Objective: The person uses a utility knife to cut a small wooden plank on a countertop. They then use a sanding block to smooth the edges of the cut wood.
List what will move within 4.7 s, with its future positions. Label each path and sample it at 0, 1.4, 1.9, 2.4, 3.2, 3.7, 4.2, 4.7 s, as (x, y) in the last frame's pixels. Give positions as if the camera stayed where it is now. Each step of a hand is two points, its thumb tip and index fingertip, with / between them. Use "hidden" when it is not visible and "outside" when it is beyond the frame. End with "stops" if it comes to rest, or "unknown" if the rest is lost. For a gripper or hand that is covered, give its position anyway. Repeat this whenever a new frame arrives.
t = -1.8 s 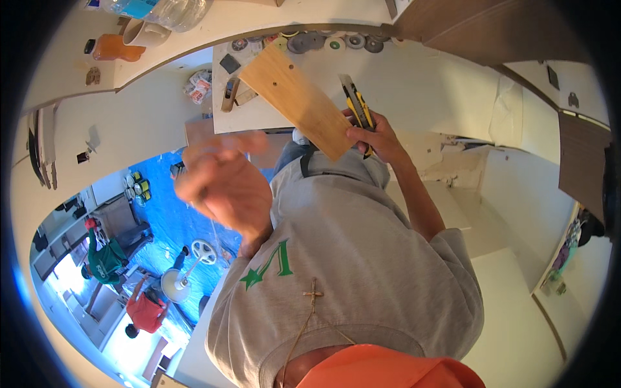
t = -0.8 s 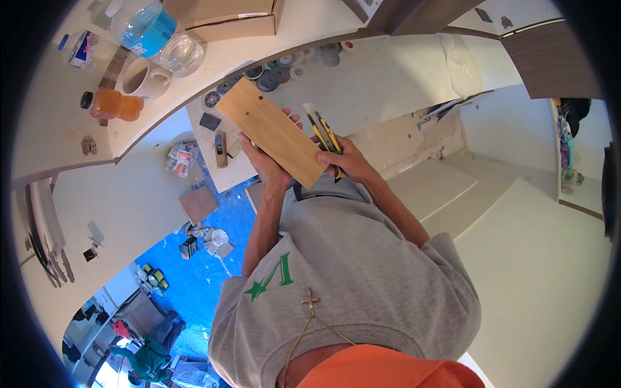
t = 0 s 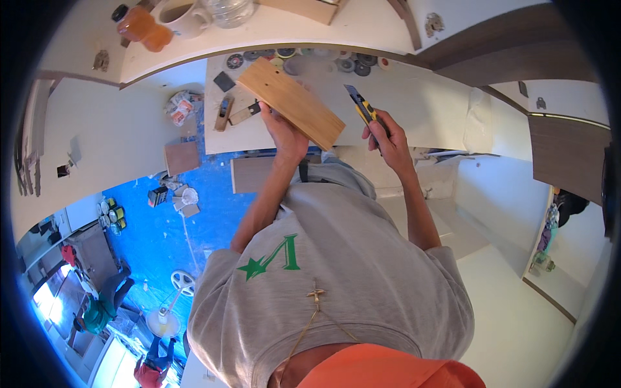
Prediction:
wooden plank: (291, 103) (319, 63) (321, 59) (323, 59) (328, 58) (342, 58) (357, 59) (339, 57)
yellow and black utility knife: (367, 113) (335, 40) (334, 37) (339, 38) (353, 40) (379, 42) (386, 45) (343, 38)
left hand: (259, 101)/(288, 83) (286, 73)/(309, 45) (290, 67)/(309, 42) (292, 68)/(312, 42) (298, 67)/(321, 42) (313, 65)/(333, 41) (329, 64)/(348, 42) (307, 67)/(325, 39)
right hand: (370, 125)/(364, 115) (356, 41)/(337, 30) (355, 39)/(335, 29) (360, 40)/(338, 30) (377, 42)/(350, 30) (399, 47)/(374, 33) (407, 47)/(384, 35) (370, 37)/(345, 28)

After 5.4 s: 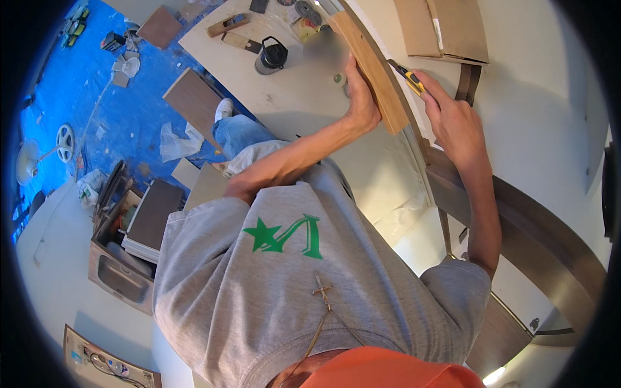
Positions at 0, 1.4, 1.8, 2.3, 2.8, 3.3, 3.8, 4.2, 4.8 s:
wooden plank: (372, 72) (341, 104) (339, 144) (368, 138) (380, 135) (359, 140) (360, 126) (376, 125) outside
yellow and black utility knife: (410, 80) (363, 143) (376, 187) (377, 206) (368, 185) (390, 188) (388, 175) (413, 172) (347, 56)
left hand: (344, 52)/(379, 48) (337, 80)/(359, 98) (360, 122)/(360, 148) (389, 127)/(384, 150) (407, 126)/(401, 149) (372, 117)/(382, 139) (363, 81)/(380, 98) (361, 66)/(387, 88) outside
right hand: (426, 96)/(418, 74) (354, 161)/(377, 133) (361, 191)/(391, 179) (368, 206)/(395, 206) (366, 182)/(384, 193) (376, 184)/(393, 186) (370, 174)/(385, 172) (404, 177)/(419, 165) (339, 79)/(354, 36)

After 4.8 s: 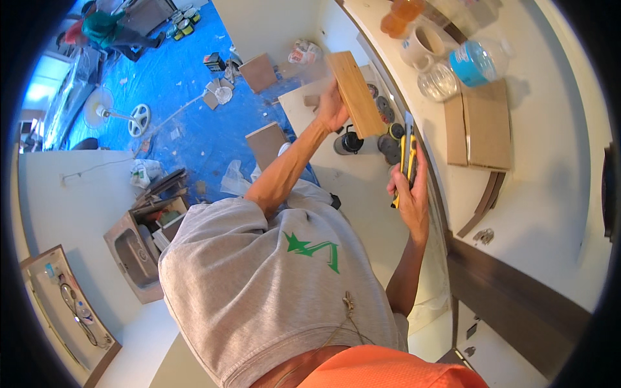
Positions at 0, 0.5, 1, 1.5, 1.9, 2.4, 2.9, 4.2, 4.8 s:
wooden plank: (356, 95) (355, 41) (357, 36) (359, 38) (356, 37) (357, 37) (358, 38) (367, 49) (378, 63)
yellow and black utility knife: (407, 157) (369, 22) (360, 11) (360, 11) (360, 11) (363, 14) (366, 19) (374, 30) (387, 47)
left hand: (339, 77)/(358, 75) (330, 27)/(356, 21) (334, 25)/(360, 20) (336, 26)/(362, 22) (336, 24)/(363, 23) (338, 25)/(363, 20) (339, 24)/(364, 23) (347, 35)/(373, 32) (356, 47)/(384, 47)
right hand: (398, 172)/(414, 143) (372, 33)/(370, 15) (363, 17)/(360, 5) (363, 17)/(358, 4) (364, 17)/(357, 4) (367, 22)/(360, 7) (373, 28)/(363, 12) (383, 41)/(373, 22) (395, 60)/(387, 39)

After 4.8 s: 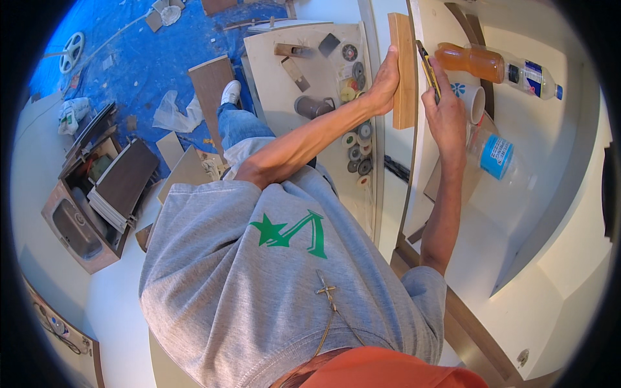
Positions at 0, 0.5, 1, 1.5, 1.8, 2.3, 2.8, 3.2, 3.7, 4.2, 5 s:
wooden plank: (403, 71) (404, 88) (405, 103) (402, 141) (401, 157) (402, 158) (403, 152) (336, 137) (255, 90) (259, 85) (280, 84)
yellow and black utility knife: (429, 71) (429, 90) (429, 109) (420, 148) (418, 165) (419, 170) (418, 172) (381, 199) (282, 137) (280, 102) (290, 107)
left hand: (390, 44)/(416, 54) (394, 61)/(420, 72) (396, 78)/(418, 86) (395, 114)/(415, 122) (394, 132)/(413, 139) (396, 134)/(414, 144) (395, 130)/(414, 139) (329, 116)/(346, 121) (263, 78)/(262, 79) (267, 78)/(264, 73) (284, 83)/(296, 75)
right hand: (430, 91)/(433, 61) (431, 110)/(433, 82) (429, 129)/(433, 99) (421, 162)/(425, 136) (418, 179)/(425, 155) (416, 183)/(425, 161) (416, 190)/(423, 166) (377, 203)/(392, 184) (277, 144)/(290, 132) (268, 113)/(287, 104) (279, 112)/(291, 110)

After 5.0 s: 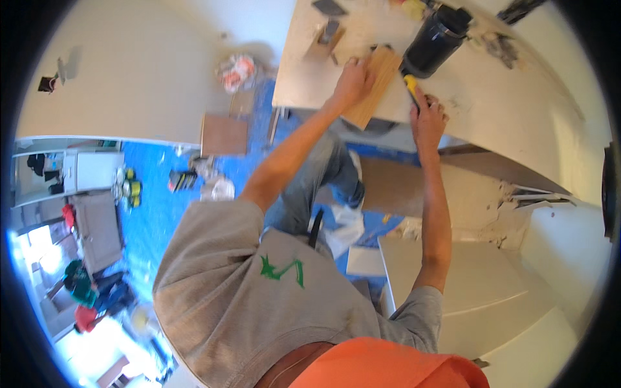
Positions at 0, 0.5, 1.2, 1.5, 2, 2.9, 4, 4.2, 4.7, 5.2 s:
yellow and black utility knife: (414, 90) (423, 102) stops
black flask with loop lid: (436, 42) (436, 42) (436, 42) (436, 42) (436, 42) (436, 42) (490, 60) (491, 60) (485, 49) (485, 49)
flat dark blade with tan wrapped grip: (380, 48) (380, 48) (380, 48) (380, 48) (387, 60) (277, 37) outside outside outside hidden
left hand: (373, 81)/(367, 62) (280, 145)/(279, 127) (239, 171)/(242, 154) (213, 149)/(220, 136) (204, 123)/(209, 110) (277, 23)/(293, 18) outside outside outside unknown
right hand: (414, 110)/(419, 90) (364, 168)/(379, 152) (325, 213)/(342, 198) (355, 67)/(374, 58) (375, 61)/(401, 60) (279, 52)/(304, 28) (470, 47)/(503, 76) (471, 51)/(506, 81) outside unknown

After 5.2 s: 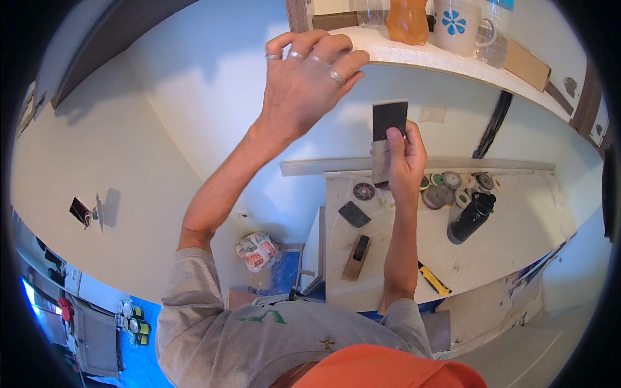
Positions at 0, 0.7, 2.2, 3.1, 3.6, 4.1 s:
flat dark blade with tan wrapped grip: (388, 142) (386, 113) (443, 125) (461, 116) stops
left hand: (345, 75)/(354, 66) (340, 76)/(357, 69) (448, 74)/(452, 66) (453, 74)/(461, 73) (439, 73)/(455, 77) (460, 110)/(453, 100)
right hand: (393, 130)/(388, 123) (385, 103)/(384, 93) (444, 114)/(439, 107) (464, 107)/(460, 95) (459, 104)/(455, 93) (462, 101)/(457, 92)

